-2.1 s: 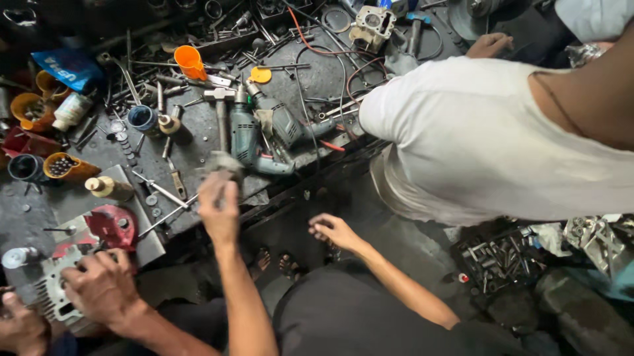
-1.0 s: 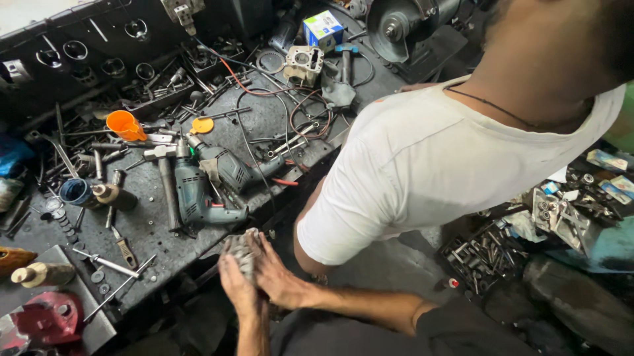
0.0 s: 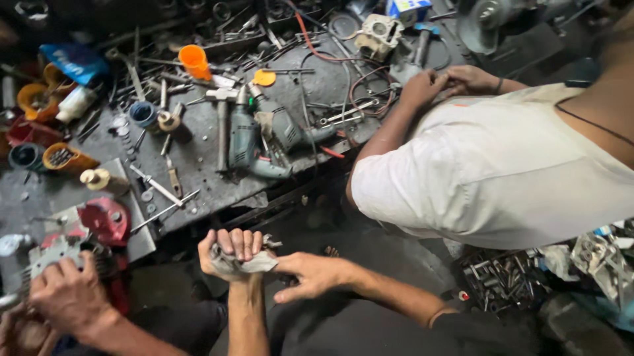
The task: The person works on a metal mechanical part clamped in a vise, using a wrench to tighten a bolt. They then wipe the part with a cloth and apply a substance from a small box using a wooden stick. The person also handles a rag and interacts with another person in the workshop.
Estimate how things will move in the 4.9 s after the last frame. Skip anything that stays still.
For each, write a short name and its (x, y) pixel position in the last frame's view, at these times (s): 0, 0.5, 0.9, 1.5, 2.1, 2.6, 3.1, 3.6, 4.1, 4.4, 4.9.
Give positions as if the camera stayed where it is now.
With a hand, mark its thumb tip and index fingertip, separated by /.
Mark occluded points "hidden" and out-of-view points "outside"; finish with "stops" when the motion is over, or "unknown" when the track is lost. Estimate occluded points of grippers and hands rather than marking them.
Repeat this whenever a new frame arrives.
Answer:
grey cloth rag: (241, 261) (258, 230) (277, 237) (257, 257) (289, 240) (269, 239) (229, 214) (264, 232) (265, 201) (271, 228) (225, 245)
left hand: (207, 234)/(227, 252) (233, 239)/(235, 213) (247, 230)/(263, 225) (222, 228)/(241, 248) (293, 231)/(289, 220) (255, 227)/(252, 226) (231, 232)/(225, 209) (235, 209)/(249, 229) (249, 211)/(239, 187) (243, 215)/(258, 207) (196, 213)/(212, 205)
right hand: (283, 299)/(261, 270) (304, 259)/(291, 222) (287, 298)/(253, 256) (324, 283)/(281, 286) (312, 216)/(286, 221) (308, 238)/(280, 245) (333, 188)/(288, 198) (298, 250)/(274, 242) (318, 199)/(286, 182) (286, 248)/(267, 215) (345, 192)/(307, 174)

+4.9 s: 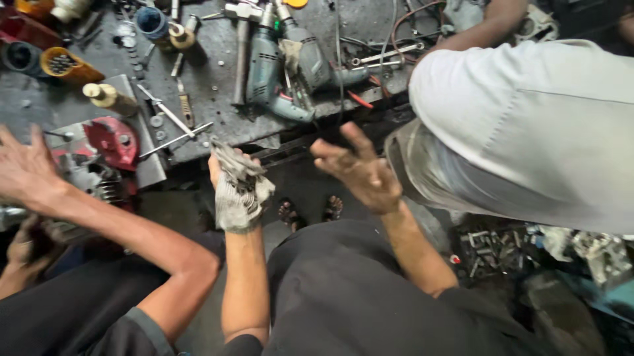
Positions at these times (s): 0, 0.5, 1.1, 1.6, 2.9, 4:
grey cloth rag: (240, 188) (306, 189) (283, 185) (232, 196) (351, 167) (297, 162)
left hand: (213, 151)/(230, 144) (285, 156)/(297, 143) (268, 145)/(278, 139) (188, 162)/(205, 162) (333, 191)/(334, 168) (298, 176)/(293, 154)
right hand: (383, 156)/(342, 129) (318, 205)/(320, 139) (339, 172)/(305, 150) (354, 193)/(331, 195) (351, 183)/(371, 136) (301, 238)/(298, 175)

